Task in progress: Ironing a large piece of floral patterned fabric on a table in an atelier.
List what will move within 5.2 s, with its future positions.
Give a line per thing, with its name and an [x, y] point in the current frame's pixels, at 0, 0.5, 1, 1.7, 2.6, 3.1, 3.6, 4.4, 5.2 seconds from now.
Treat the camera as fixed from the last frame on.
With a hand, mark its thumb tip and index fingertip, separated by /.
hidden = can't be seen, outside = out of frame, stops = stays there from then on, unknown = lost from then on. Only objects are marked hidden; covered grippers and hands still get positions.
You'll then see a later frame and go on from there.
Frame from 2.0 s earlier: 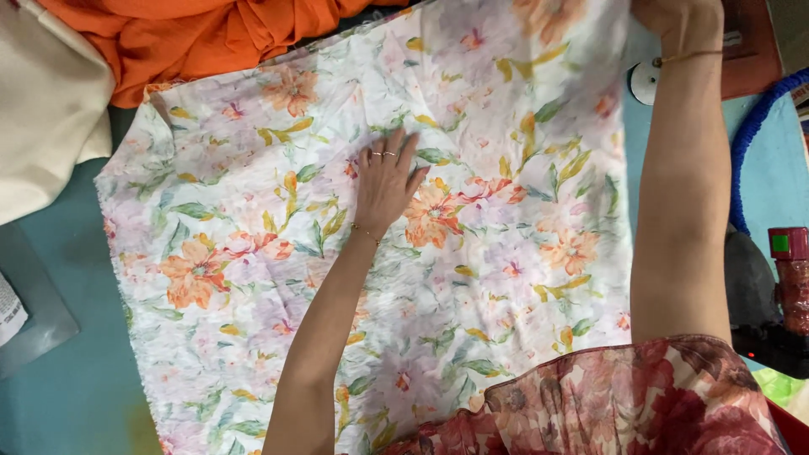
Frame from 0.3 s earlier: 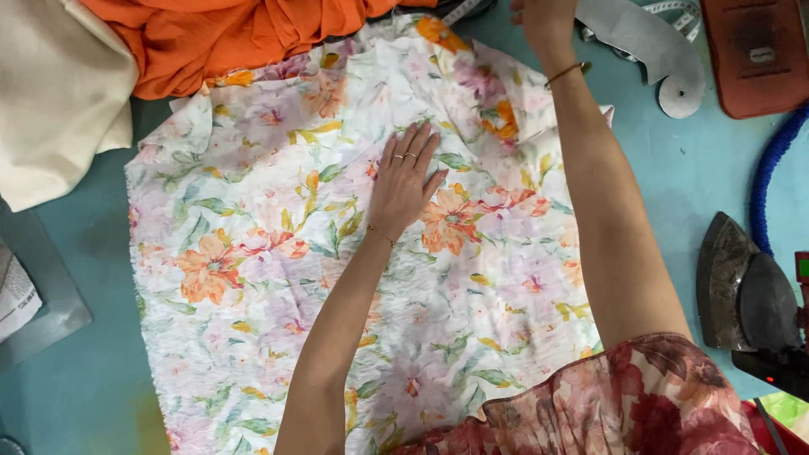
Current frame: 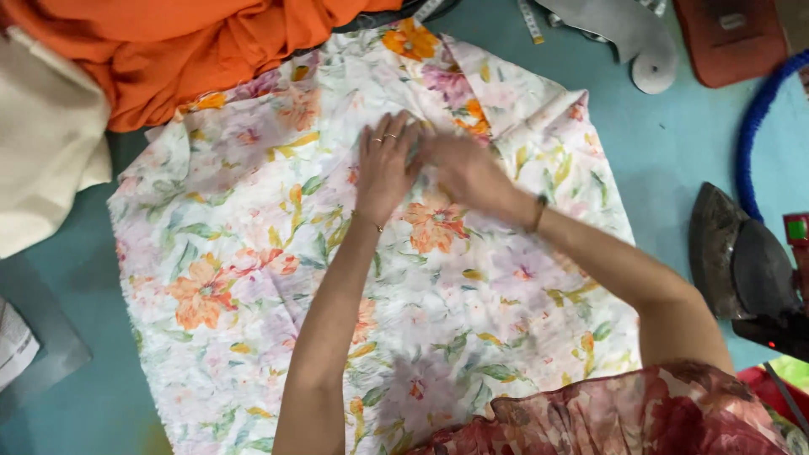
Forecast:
white floral patterned fabric: [373, 272] [428, 279] stops
steam iron with red handle and blue hose: [755, 269] [755, 269] [790, 235] [616, 348] [578, 376] [568, 281] [622, 334] [469, 197] [458, 326]
left hand: [424, 157]/[415, 124] [440, 235]/[420, 196] [479, 308]/[460, 273] [481, 312]/[461, 278] [470, 310]/[449, 275] [460, 310]/[441, 281] [460, 306]/[444, 283] [362, 319]/[334, 301] [348, 315]/[315, 294]
right hand: [443, 168]/[429, 145] [622, 114]/[638, 82] [793, 196]/outside [600, 336]/[618, 312] [568, 375]/[588, 346] [550, 240]/[578, 230] [608, 302]/[630, 297] [432, 149]/[459, 145] [433, 327]/[459, 306]

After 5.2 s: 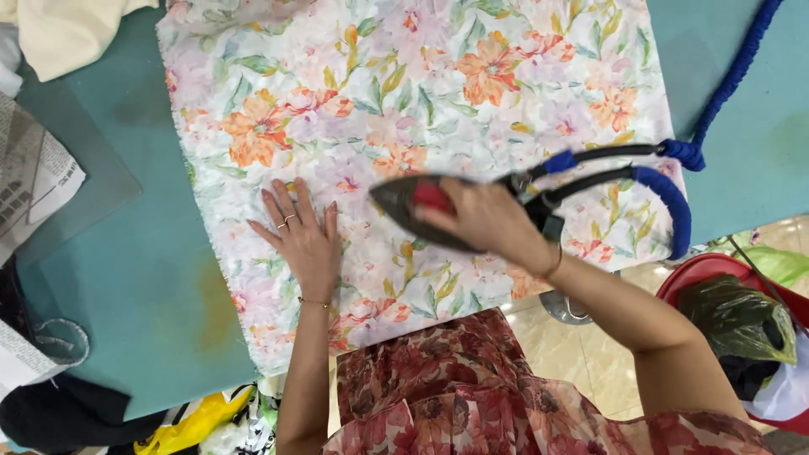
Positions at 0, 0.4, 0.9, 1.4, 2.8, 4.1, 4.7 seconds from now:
steam iron with red handle and blue hose: [449, 212] [501, 62] [508, 58] [457, 232] [255, 182] [302, 281] [255, 224]
left hand: [333, 206]/[298, 181] [337, 206]/[303, 183] [337, 204]/[301, 182] [349, 201]/[315, 176] [169, 202]/[136, 184] [158, 209]/[134, 200] [142, 224]/[133, 214]
right hand: [422, 211]/[450, 195] [468, 5]/[503, 9] [478, 3]/[512, 5] [422, 228]/[454, 212] [210, 168]/[256, 148] [271, 309]/[304, 272] [201, 222]/[250, 204]

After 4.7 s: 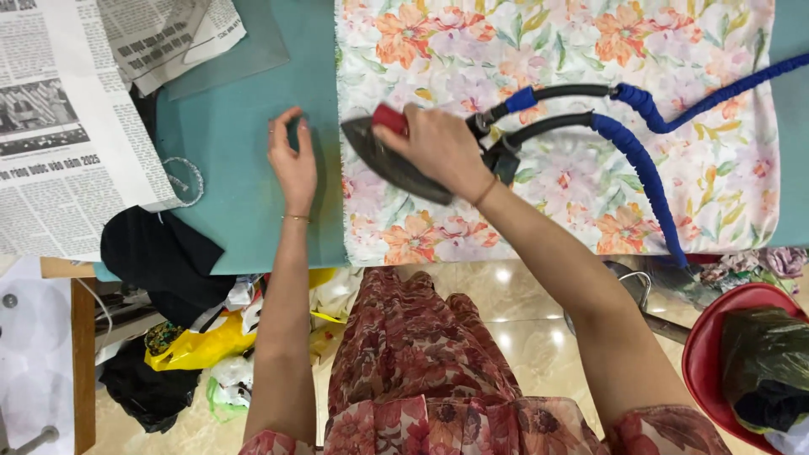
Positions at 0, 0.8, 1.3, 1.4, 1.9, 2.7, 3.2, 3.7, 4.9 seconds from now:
steam iron with red handle and blue hose: [417, 152] [415, 112] [493, 168] [510, 152] [583, 90] [592, 149] [697, 107] [718, 71] [509, 101]
left hand: [302, 123]/[297, 112] [338, 135]/[312, 97] [345, 137]/[324, 101] [347, 140]/[325, 104] [370, 168]/[348, 128] [500, 203]/[496, 157] [527, 205]/[517, 160] [559, 207]/[549, 164] [423, 180]/[386, 156]
right hand: [376, 134]/[414, 133] [378, 69]/[419, 77] [467, 141]/[499, 148] [493, 115]/[522, 129] [591, 17]/[611, 50] [594, 102]/[616, 126] [722, 40]/[737, 73] outside/[754, 25] [473, 68]/[508, 70]

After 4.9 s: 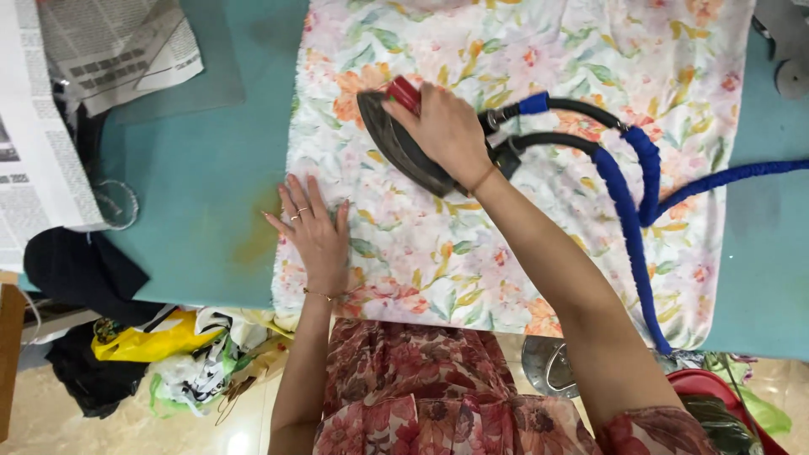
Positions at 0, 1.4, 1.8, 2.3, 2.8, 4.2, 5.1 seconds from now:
steam iron with red handle and blue hose: [423, 139] [506, 86] [558, 104] [608, 107] [653, 107] [577, 139] [662, 150]
left hand: [347, 203]/[310, 177] [508, 204]/[509, 184] [507, 211]/[507, 206] [516, 243]/[515, 238] [467, 243]/[470, 214] [450, 236]/[448, 223] [612, 253]/[606, 236]
right hand: [387, 105]/[427, 110] [490, 86]/[521, 106] [513, 93]/[540, 121] [558, 105]/[584, 132] [602, 92]/[628, 113] [518, 154]/[552, 169] [539, 144]/[574, 161]

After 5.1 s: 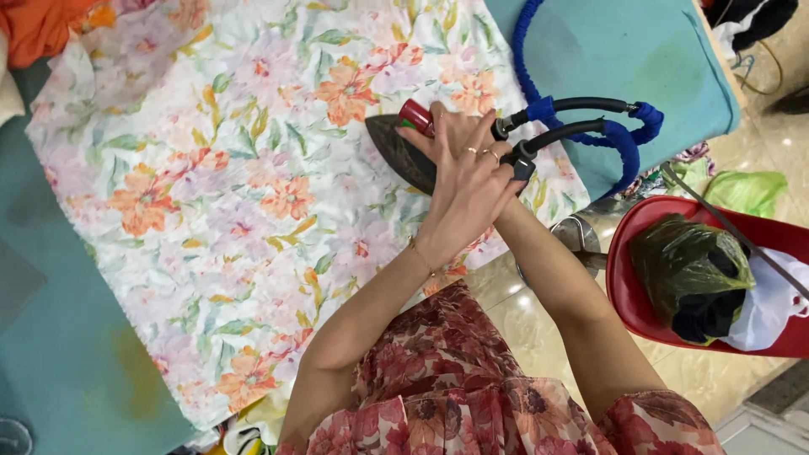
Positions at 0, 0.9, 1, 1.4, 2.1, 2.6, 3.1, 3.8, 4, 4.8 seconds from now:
white floral patterned fabric: [293, 162] [293, 162] [293, 162] [293, 162] [293, 162] [315, 144] [355, 207] [367, 213] [355, 200] [323, 190]
steam iron with red handle and blue hose: [432, 149] [471, 164] [478, 197] [545, 171] [607, 47] stops
left hand: [519, 185]/[506, 173] [424, 225]/[398, 192] [424, 224]/[393, 190] [426, 224]/[397, 192] [321, 249]/[293, 235] [195, 313]/[171, 319] [206, 399]/[203, 384] [132, 222]/[117, 210] [94, 203]/[70, 191] [40, 171]/[26, 172]
right hand: [403, 132]/[442, 124] [439, 145]/[475, 134] [450, 183]/[481, 170] [527, 141]/[562, 138] [557, 49]/[581, 9] [535, 112]/[551, 99] [599, 154]/[605, 161] [471, 118]/[470, 100] [423, 92]/[420, 70] outside

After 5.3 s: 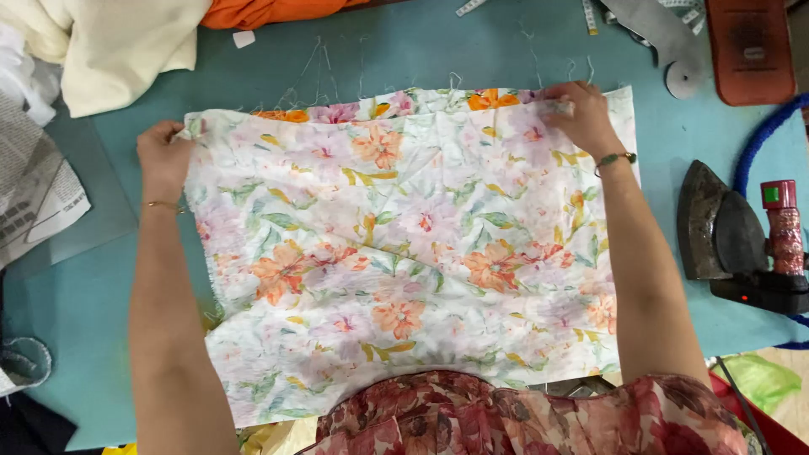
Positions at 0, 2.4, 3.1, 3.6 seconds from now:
white floral patterned fabric: [415, 250] [356, 191] [365, 229] [368, 235]
left hand: [192, 136]/[189, 133] outside/[22, 43] [82, 62]/[68, 52] [86, 69]/[73, 57]
right hand: [547, 118]/[553, 96] [703, 79]/[710, 68] [558, 149]/[558, 141] [565, 173]/[563, 164]

